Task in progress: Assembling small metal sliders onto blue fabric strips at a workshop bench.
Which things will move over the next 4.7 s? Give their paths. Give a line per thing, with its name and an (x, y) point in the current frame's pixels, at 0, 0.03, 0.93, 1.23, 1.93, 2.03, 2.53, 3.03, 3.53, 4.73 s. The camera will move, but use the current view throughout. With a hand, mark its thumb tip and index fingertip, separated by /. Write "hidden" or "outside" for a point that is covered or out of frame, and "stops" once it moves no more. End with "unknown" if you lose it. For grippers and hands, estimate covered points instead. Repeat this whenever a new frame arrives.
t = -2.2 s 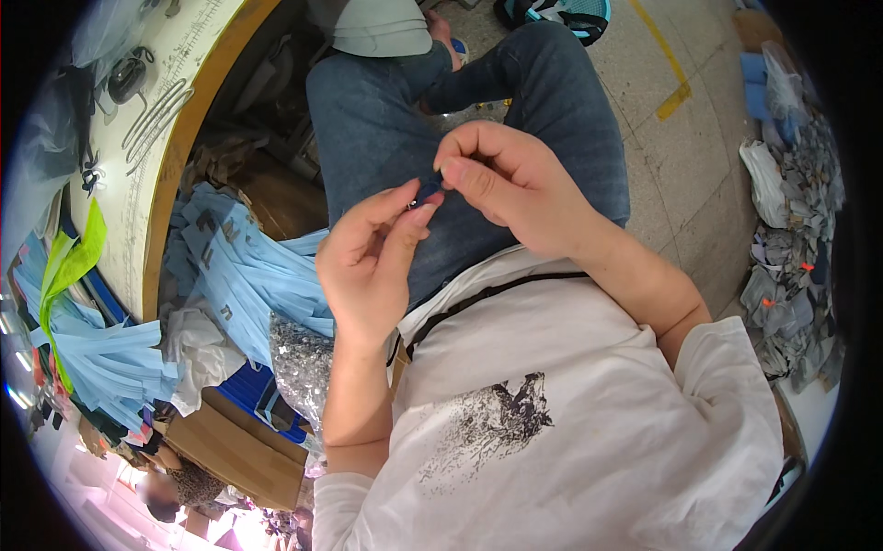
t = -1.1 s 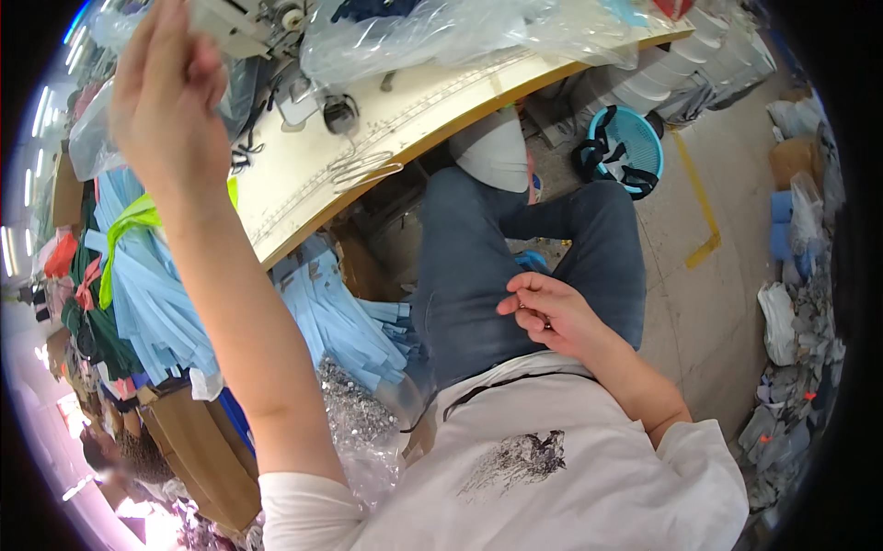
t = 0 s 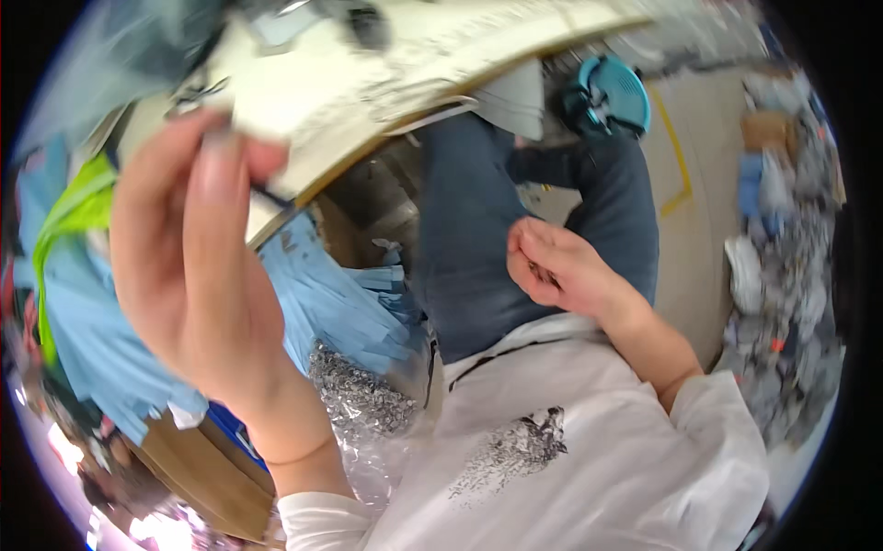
short navy fabric strip: (265, 194) (292, 223) (558, 307) (586, 294) (581, 277) (584, 278) (584, 274) (579, 276) (579, 292) (579, 282)
small silver metal slider: hidden hidden (588, 291) (602, 291) (595, 276) (596, 276) (597, 274) (582, 271) (573, 287) (569, 299)
handful of metal sliders: (549, 277) (545, 274) (618, 314) hidden hidden hidden (622, 271) (615, 264) (617, 257) (618, 269)
left hand: (229, 131)/(239, 82) (247, 176)/(255, 117) (551, 317)/(553, 299) (574, 310)/(577, 292) (570, 285)/(574, 278) (572, 286)/(578, 277) (572, 284)/(583, 275) (569, 282)/(580, 262) (570, 296)/(577, 279) (574, 306)/(571, 280)
right hand: (533, 234)/(519, 252) (534, 234)/(518, 252) (599, 286)/(583, 282) (611, 288)/(594, 283) (611, 262)/(587, 266) (612, 262)/(588, 267) (612, 275)/(592, 267) (600, 266)/(587, 237) (601, 259)/(601, 238) (593, 280)/(592, 261)

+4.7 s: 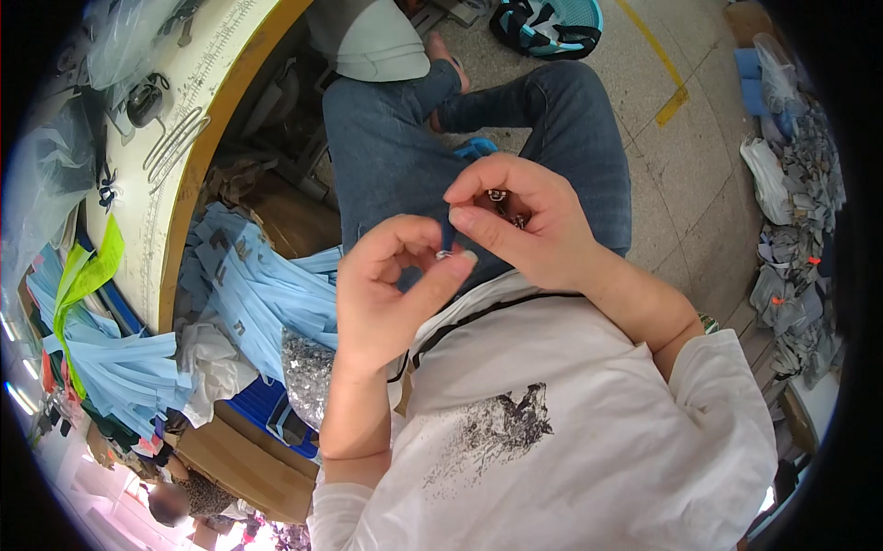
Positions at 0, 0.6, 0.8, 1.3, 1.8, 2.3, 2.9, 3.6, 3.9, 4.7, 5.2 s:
short navy fabric strip: (447, 233) (448, 210) (450, 209) (469, 204) (447, 205) (434, 227) (422, 230) hidden hidden hidden hidden
short navy fabric strip: hidden hidden hidden hidden hidden hidden hidden hidden hidden (155, 119) (190, 229)
small silver metal slider: (443, 255) hidden hidden hidden hidden (428, 235) (414, 238) hidden hidden hidden hidden
left hand: (456, 261)/(439, 232) (431, 237)/(429, 209) (439, 238)/(435, 209) (454, 220)/(453, 205) (428, 229)/(426, 208) (424, 245)/(425, 219) (399, 251)/(411, 220) (30, 162)/(34, 148) (161, 107)/(138, 98) (150, 131)/(141, 131) (171, 214)/(174, 185)
right hand: (464, 226)/(456, 203) (466, 207)/(463, 194) (467, 207)/(465, 191) (483, 197)/(481, 189) (461, 222)/(456, 198) (474, 175)/(465, 176) (471, 180)/(463, 180) (477, 183)/(471, 202) (459, 202)/(457, 222) (454, 196)/(444, 211) (469, 197)/(454, 208)

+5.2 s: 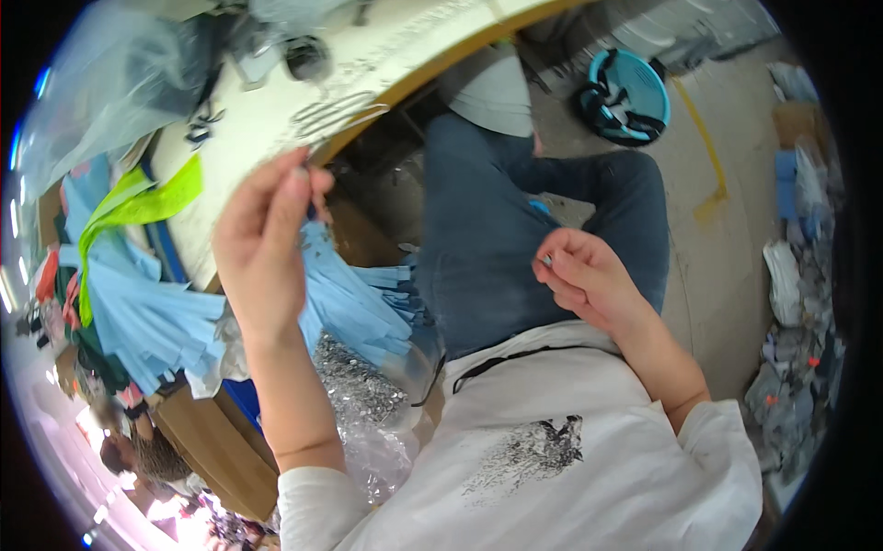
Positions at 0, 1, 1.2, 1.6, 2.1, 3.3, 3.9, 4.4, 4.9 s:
short navy fabric strip: (309, 201) (544, 269) (545, 270) (546, 268) (548, 272) (544, 264) (549, 262) (541, 267) (533, 264)
left hand: (297, 179)/(305, 153) (524, 277)/(524, 266) (528, 277)/(527, 267) (530, 276)/(529, 269) (535, 282)/(542, 267) (536, 273)/(544, 257) (538, 292)/(545, 271) (538, 286)/(534, 266) (530, 281)/(526, 259)
right hand: (558, 251)/(542, 257) (577, 252)/(565, 255) (578, 260)/(567, 260) (561, 280)/(566, 258) (557, 281)/(564, 264) (561, 257)/(547, 262) (572, 237)/(562, 244) (561, 264)/(554, 258) (552, 271)/(549, 260)

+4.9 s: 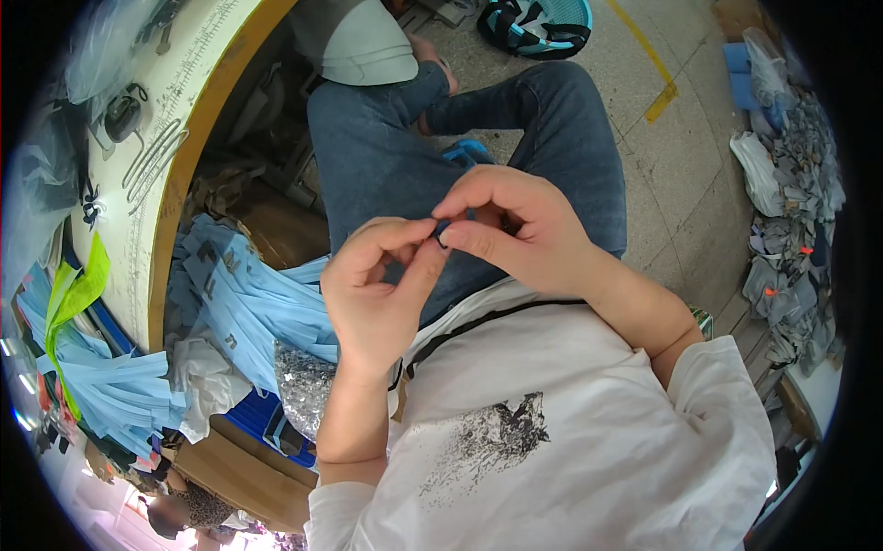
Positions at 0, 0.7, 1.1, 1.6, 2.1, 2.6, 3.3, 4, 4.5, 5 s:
short navy fabric strip: (440, 229) (463, 208) (461, 204) hidden hidden hidden hidden hidden hidden hidden
right hand: (460, 235)/(454, 222) (489, 183)/(472, 180) (491, 166)/(473, 168) (453, 231)/(443, 232) (436, 234)/(432, 253) (437, 226)/(434, 243) (440, 224)/(436, 240) unknown

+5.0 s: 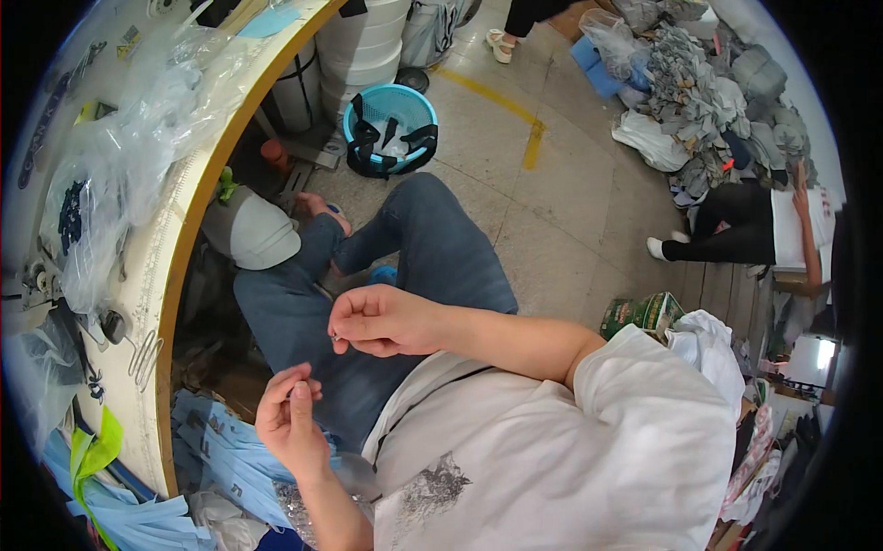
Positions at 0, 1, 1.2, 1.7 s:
short navy fabric strip: (291, 393) (303, 374) (307, 369) (320, 377)
small silver metal slider: (335, 336) (335, 334) (336, 333) (324, 359)
right hand: (341, 325)/(333, 334) (334, 345)/(315, 345) (344, 330)/(325, 329) (334, 361)/(316, 352)

